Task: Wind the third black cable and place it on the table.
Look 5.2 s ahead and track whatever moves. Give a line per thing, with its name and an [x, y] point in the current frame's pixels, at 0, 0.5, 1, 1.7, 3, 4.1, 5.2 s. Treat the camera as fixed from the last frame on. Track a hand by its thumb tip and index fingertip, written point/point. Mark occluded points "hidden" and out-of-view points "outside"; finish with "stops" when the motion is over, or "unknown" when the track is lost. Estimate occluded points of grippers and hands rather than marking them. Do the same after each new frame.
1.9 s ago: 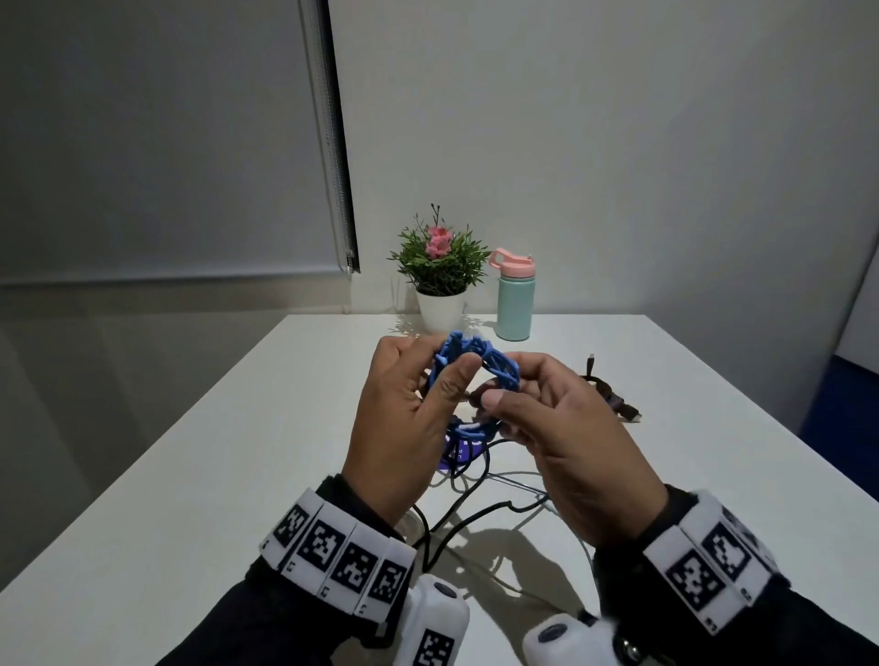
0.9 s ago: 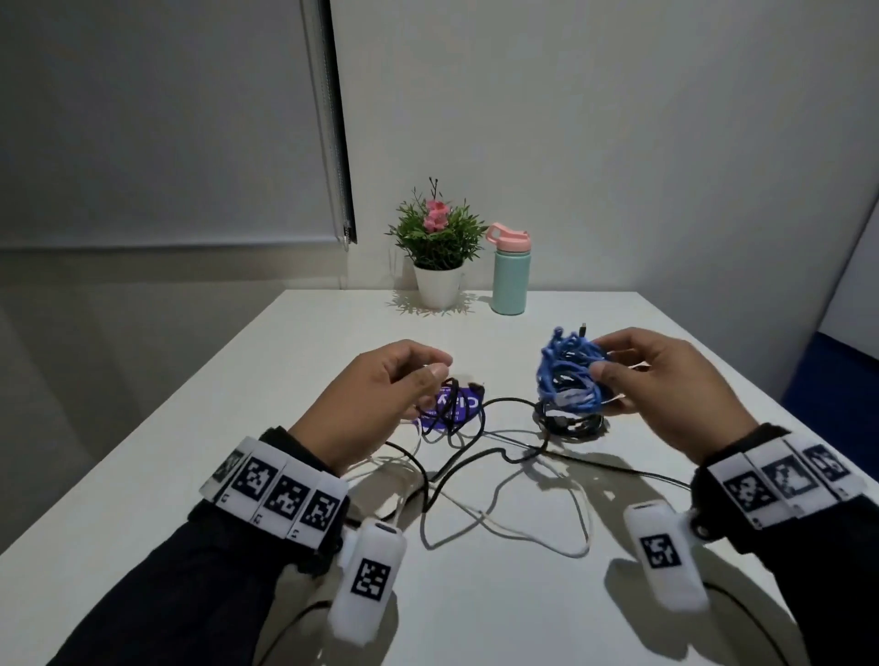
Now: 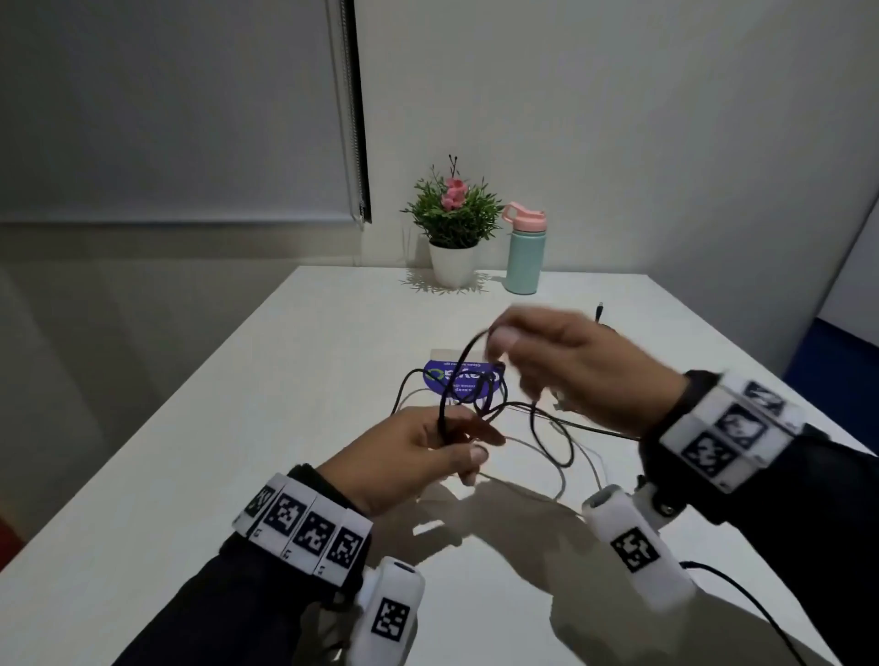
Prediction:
black cable: [474, 391] [509, 418] [508, 422] [467, 427] [511, 265] [446, 314] [637, 342]
left hand: [487, 454]/[499, 439] [401, 364]/[412, 390] [390, 384]/[421, 390] [442, 406]/[447, 403] [489, 181]/[503, 198] [262, 105]/[274, 174] [644, 233]/[644, 261]
right hand: [497, 332]/[493, 361] [653, 341]/[629, 350] [527, 387]/[553, 401] [497, 411]/[495, 398] [618, 114]/[621, 178] [680, 191]/[624, 242] [571, 189]/[572, 222]

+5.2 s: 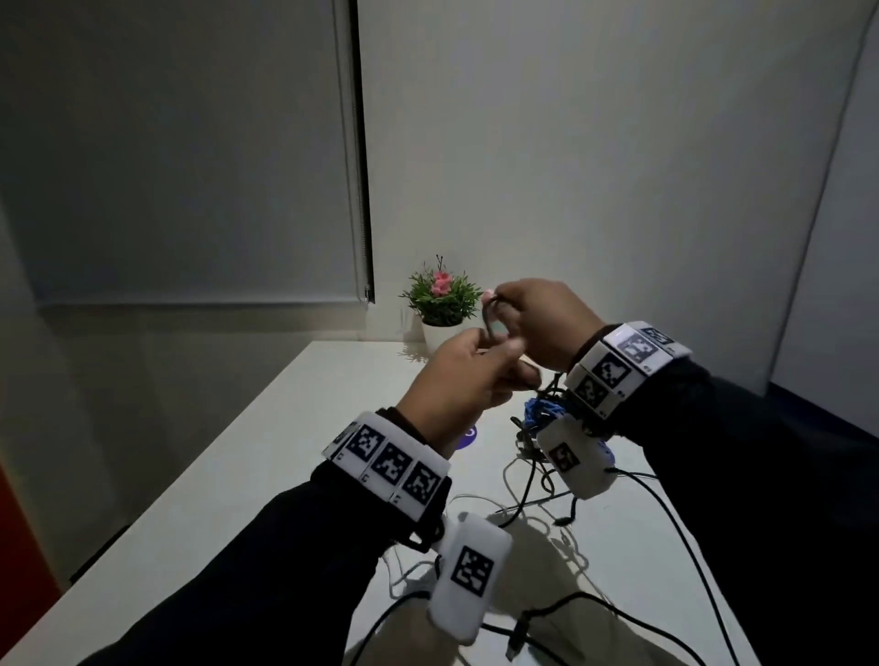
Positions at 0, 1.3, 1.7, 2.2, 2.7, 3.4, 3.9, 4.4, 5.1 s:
black cable: [529, 398] [486, 429] [418, 389] [441, 354] [406, 362] [388, 347] [388, 315] [374, 293] [396, 287]
left hand: [519, 334]/[526, 349] [475, 375]/[441, 421] [410, 288]/[432, 272] [416, 236]/[458, 249] [435, 288]/[480, 293] [383, 259]/[400, 256] [385, 249]/[405, 250] [374, 237]/[404, 228] [418, 281]/[432, 271]
right hand: [493, 302]/[498, 320] [500, 338]/[492, 345] [428, 437]/[446, 442] [447, 404]/[454, 411] [452, 357]/[458, 376] [405, 422]/[427, 439] [420, 404]/[438, 424] [432, 480]/[443, 479] [433, 365]/[445, 373]

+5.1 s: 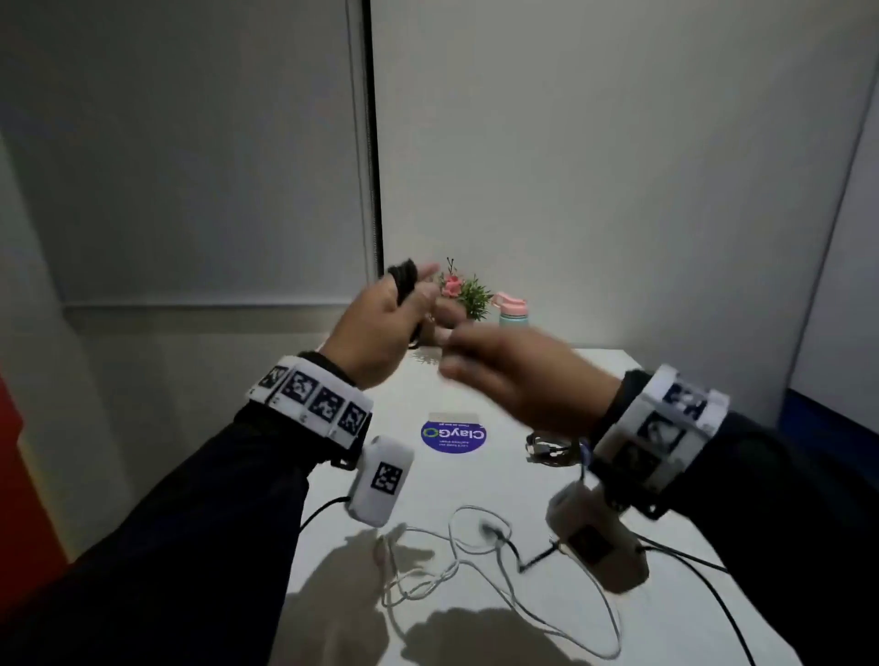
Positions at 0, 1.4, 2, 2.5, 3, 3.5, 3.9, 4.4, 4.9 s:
black cable: [405, 288] [476, 355] [456, 398] [471, 387] [462, 400] [477, 399] [484, 395] [477, 400] [478, 371]
left hand: [427, 283]/[440, 273] [480, 355]/[482, 354] [451, 350]/[444, 396] [463, 350]/[456, 385] [455, 364]/[448, 398] [477, 360]/[465, 393] [490, 377]/[473, 392] [480, 368]/[467, 395] [461, 349]/[469, 368]
right hand: [441, 366]/[453, 374] [489, 335]/[484, 350] [503, 333]/[498, 342] [495, 355]/[487, 363] [462, 395]/[450, 365] [480, 388]/[468, 388] [480, 385]/[479, 394] [482, 389]/[489, 371] [465, 378]/[465, 390]

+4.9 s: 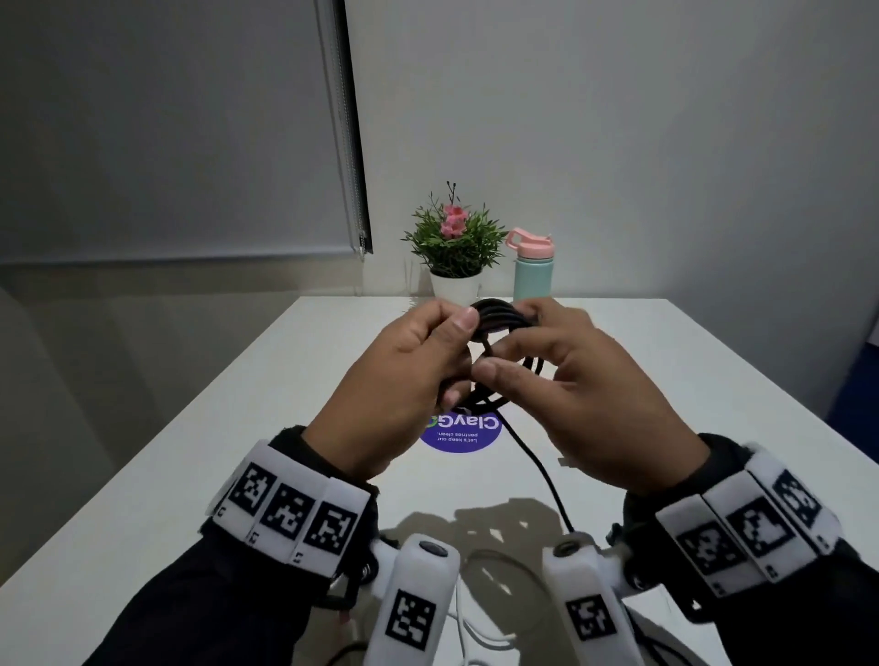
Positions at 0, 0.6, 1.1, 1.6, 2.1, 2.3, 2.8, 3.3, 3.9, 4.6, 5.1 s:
black cable: [497, 350] [421, 337] [381, 343] [456, 363] [514, 414] [496, 386] [522, 376] [506, 395] [481, 385] [474, 385] [483, 392]
left hand: [467, 313]/[481, 345] [414, 308]/[410, 320] [368, 311]/[361, 331] [433, 317]/[439, 348] [508, 375]/[502, 396] [520, 372]/[490, 374] [526, 372]/[522, 379] [490, 320]/[520, 357] [481, 338]/[486, 353] [465, 338]/[468, 353] [465, 354]/[460, 369]
right hand: [475, 364]/[475, 383] [488, 341]/[497, 388] [513, 349]/[529, 391] [486, 394]/[481, 340] [537, 319]/[532, 351] [531, 313]/[500, 362] [550, 303]/[555, 369] [530, 323]/[523, 364] [517, 359]/[502, 368] [471, 380]/[470, 351] [480, 407]/[487, 392]

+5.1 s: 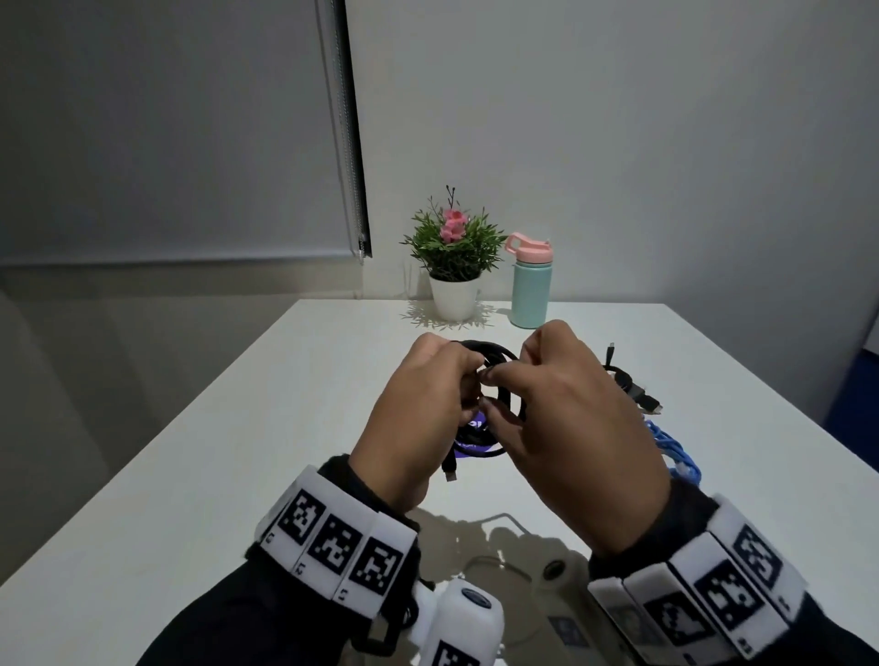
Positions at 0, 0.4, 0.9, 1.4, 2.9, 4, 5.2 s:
black cable: [485, 398] [483, 406] [421, 383] [477, 402] [501, 410] [491, 392] [491, 407]
left hand: [467, 360]/[462, 375] [489, 337]/[473, 377] [408, 327]/[405, 349] [458, 338]/[461, 364] [498, 375]/[514, 367] [469, 363]/[484, 370] [489, 394]/[514, 351]
right hand: [481, 413]/[488, 398] [471, 404]/[489, 421] [528, 320]/[561, 367] [483, 395]/[496, 330] [512, 357]/[514, 400] [520, 342]/[516, 373] [528, 362]/[544, 393]

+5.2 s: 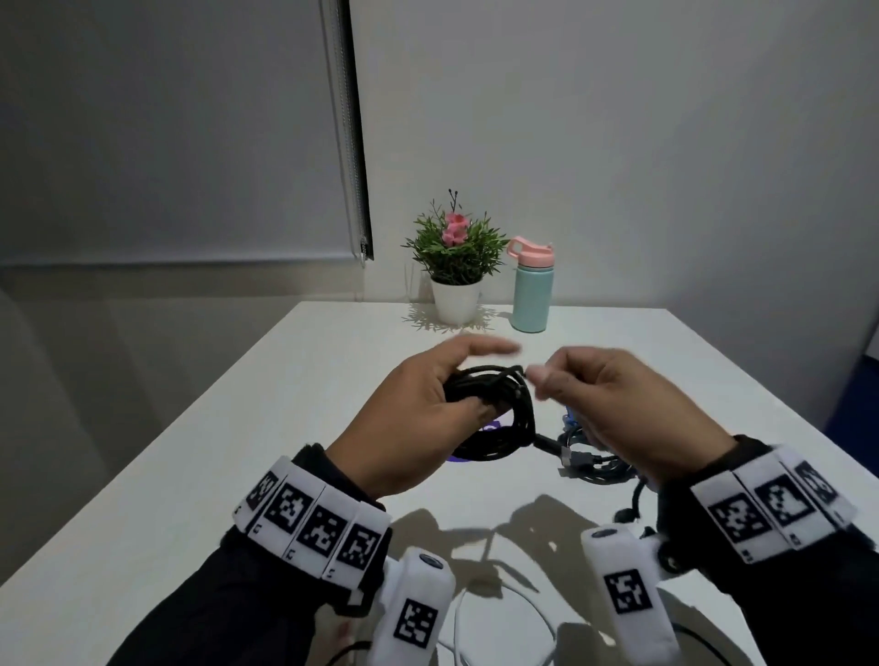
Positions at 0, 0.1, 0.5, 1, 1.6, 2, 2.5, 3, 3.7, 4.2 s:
black cable: [492, 412] [488, 416] [465, 395] [493, 394] [486, 395] [472, 405] [491, 409] [470, 380] [485, 403] [496, 418]
left hand: [490, 399]/[516, 356] [493, 394]/[510, 381] [464, 366]/[464, 386] [500, 375]/[487, 386] [467, 355]/[469, 381] [463, 345]/[463, 379] [507, 390]/[494, 380] [462, 331]/[469, 350] [474, 404]/[488, 415] [498, 359]/[468, 388]
right hand: [529, 367]/[545, 398] [512, 390]/[529, 426] [483, 392]/[477, 400] [498, 399]/[493, 403] [494, 400]/[497, 410] [516, 360]/[524, 398] [541, 354]/[536, 374] [521, 355]/[513, 359] [504, 415]/[484, 406] [496, 389]/[519, 429]

